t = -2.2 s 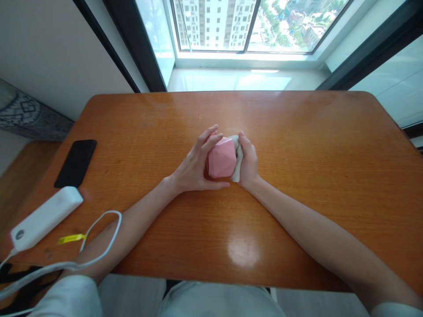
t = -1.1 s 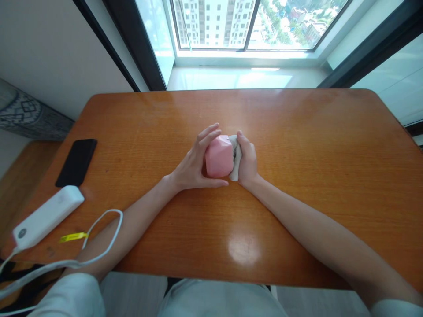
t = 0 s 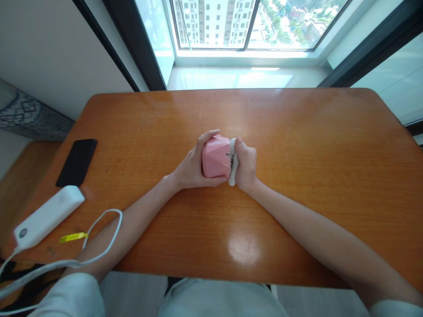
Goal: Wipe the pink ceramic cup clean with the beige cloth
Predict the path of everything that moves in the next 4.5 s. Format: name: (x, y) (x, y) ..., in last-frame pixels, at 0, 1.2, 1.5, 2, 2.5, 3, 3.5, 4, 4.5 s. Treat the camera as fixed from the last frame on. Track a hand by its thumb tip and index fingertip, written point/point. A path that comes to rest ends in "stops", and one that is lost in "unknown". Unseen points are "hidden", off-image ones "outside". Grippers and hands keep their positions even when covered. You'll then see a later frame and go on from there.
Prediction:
left hand: (226, 186)/(217, 132) (226, 190)/(219, 131) (228, 183)/(223, 140) (224, 179)/(225, 139) (226, 186)/(223, 136) (227, 185)/(221, 136) (228, 176)/(218, 140) (224, 153)/(219, 151) (205, 152)/(217, 132)
right hand: (238, 134)/(231, 162) (241, 135)/(233, 165) (240, 126)/(234, 153) (240, 127)/(235, 154) (239, 129)/(233, 156) (241, 128)/(233, 158) (238, 131)/(231, 165) (238, 133)/(231, 169) (235, 132)/(228, 168)

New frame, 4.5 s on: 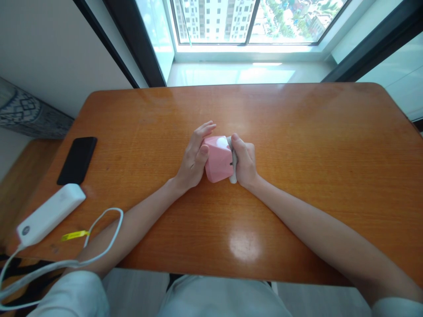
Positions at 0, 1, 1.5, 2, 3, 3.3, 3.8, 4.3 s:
left hand: (206, 149)/(218, 129) (216, 168)/(233, 164) (214, 165)/(231, 161) (216, 161)/(230, 159) (218, 161)/(228, 158) (219, 160)/(228, 158) (217, 165)/(230, 156) (219, 170)/(228, 145)
right hand: (237, 129)/(230, 166) (236, 128)/(232, 160) (236, 130)/(229, 159) (235, 130)/(228, 156) (236, 132)/(231, 161) (235, 134)/(232, 162) (236, 133)/(233, 162) (240, 123)/(232, 153)

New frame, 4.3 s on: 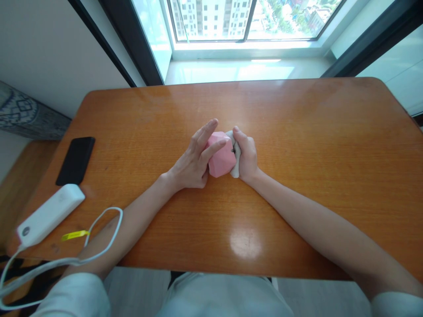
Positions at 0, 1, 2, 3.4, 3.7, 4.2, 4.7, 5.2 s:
left hand: (218, 168)/(226, 143) (221, 173)/(227, 139) (224, 180)/(215, 125) (225, 186)/(223, 143) (224, 178)/(222, 143) (225, 179)/(216, 133) (224, 169)/(217, 134) (216, 144)/(220, 141)
right hand: (238, 120)/(231, 151) (242, 115)/(229, 141) (237, 121)/(231, 150) (231, 121)/(231, 151) (229, 125)/(231, 152) (229, 131)/(230, 161) (231, 135)/(231, 164) (227, 139)/(231, 170)

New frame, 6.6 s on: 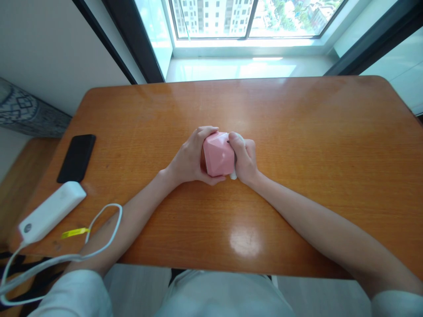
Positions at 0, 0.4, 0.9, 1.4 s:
left hand: (225, 183)/(218, 132) (217, 158)/(221, 140) (219, 183)/(221, 133) (224, 178)/(223, 136)

